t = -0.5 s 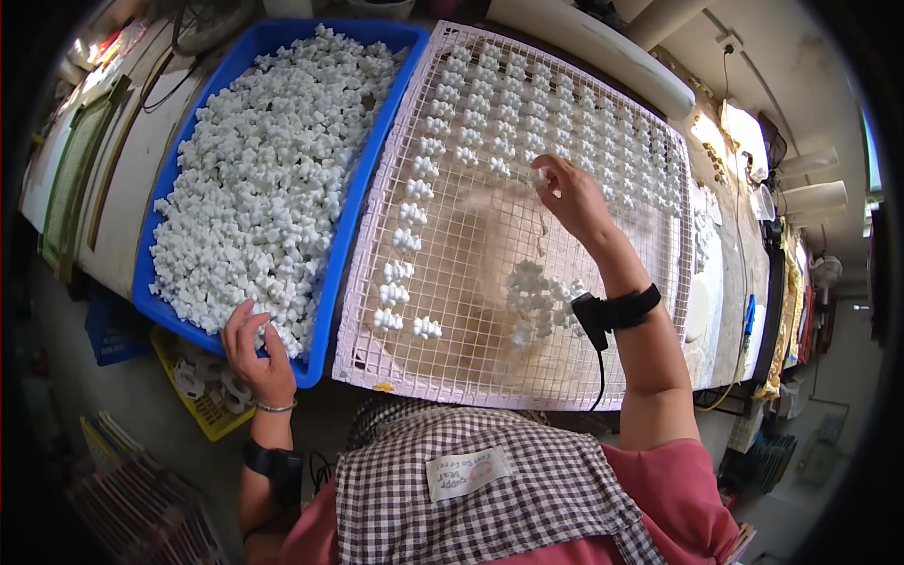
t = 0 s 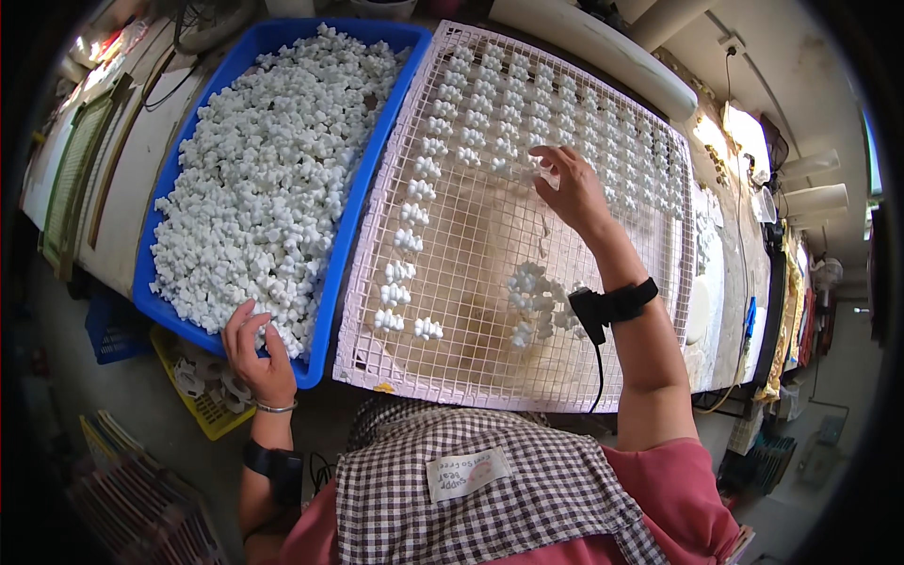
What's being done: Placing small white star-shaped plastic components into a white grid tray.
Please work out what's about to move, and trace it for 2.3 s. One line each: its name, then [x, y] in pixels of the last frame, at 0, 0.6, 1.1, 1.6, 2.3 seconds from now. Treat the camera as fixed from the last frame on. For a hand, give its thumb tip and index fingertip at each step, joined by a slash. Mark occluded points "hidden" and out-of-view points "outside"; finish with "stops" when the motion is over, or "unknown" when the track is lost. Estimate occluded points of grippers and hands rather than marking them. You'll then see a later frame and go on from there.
white star-shaped plastic piece: [428, 329] [428, 329] [491, 236] [563, 192] hidden
right hand: [534, 180]/[532, 158] [488, 188]/[485, 164] [495, 246]/[493, 229] [557, 196]/[563, 185] [507, 175]/[513, 166]

